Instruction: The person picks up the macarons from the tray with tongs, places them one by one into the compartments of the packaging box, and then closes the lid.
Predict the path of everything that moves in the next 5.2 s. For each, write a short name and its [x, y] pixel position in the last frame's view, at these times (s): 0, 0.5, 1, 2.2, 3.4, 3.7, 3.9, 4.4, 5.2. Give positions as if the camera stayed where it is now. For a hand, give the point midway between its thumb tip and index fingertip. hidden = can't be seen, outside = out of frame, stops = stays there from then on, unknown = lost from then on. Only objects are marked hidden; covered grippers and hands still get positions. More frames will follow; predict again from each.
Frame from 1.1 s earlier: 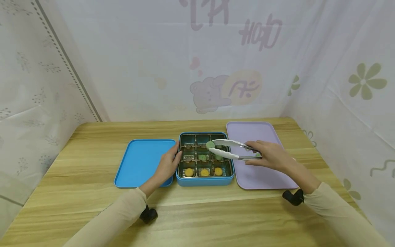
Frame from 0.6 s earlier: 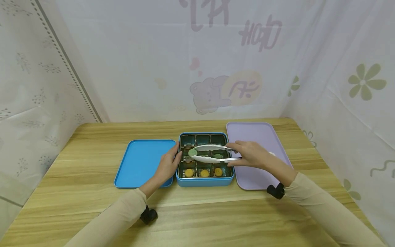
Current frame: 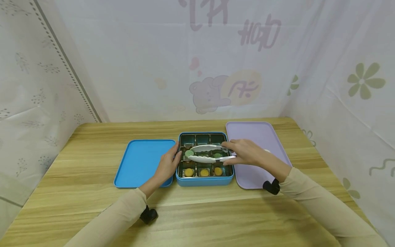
white and metal tongs: [216, 154] [216, 153] [216, 154] [246, 151] [284, 166] [284, 166] [284, 166] [278, 163] [260, 148]
green macaron: [259, 155] [259, 155] [259, 155] [259, 155] [259, 156] [259, 156] [259, 156] [253, 153] [237, 138]
right hand: [217, 156] [217, 156] [217, 156] [251, 157] [290, 171] [289, 171] [289, 171] [284, 168] [266, 155]

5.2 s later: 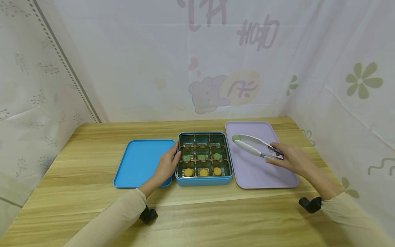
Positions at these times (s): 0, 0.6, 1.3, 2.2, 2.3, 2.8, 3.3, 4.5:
white and metal tongs: [259, 148] [244, 145] [243, 145] [243, 145] [246, 144] [286, 139] [308, 149] [306, 159]
green macaron: [236, 138] [219, 139] [217, 141] [216, 144] stops
right hand: [265, 155] [248, 151] [245, 151] [246, 151] [249, 149] [286, 147] [307, 158] [307, 164]

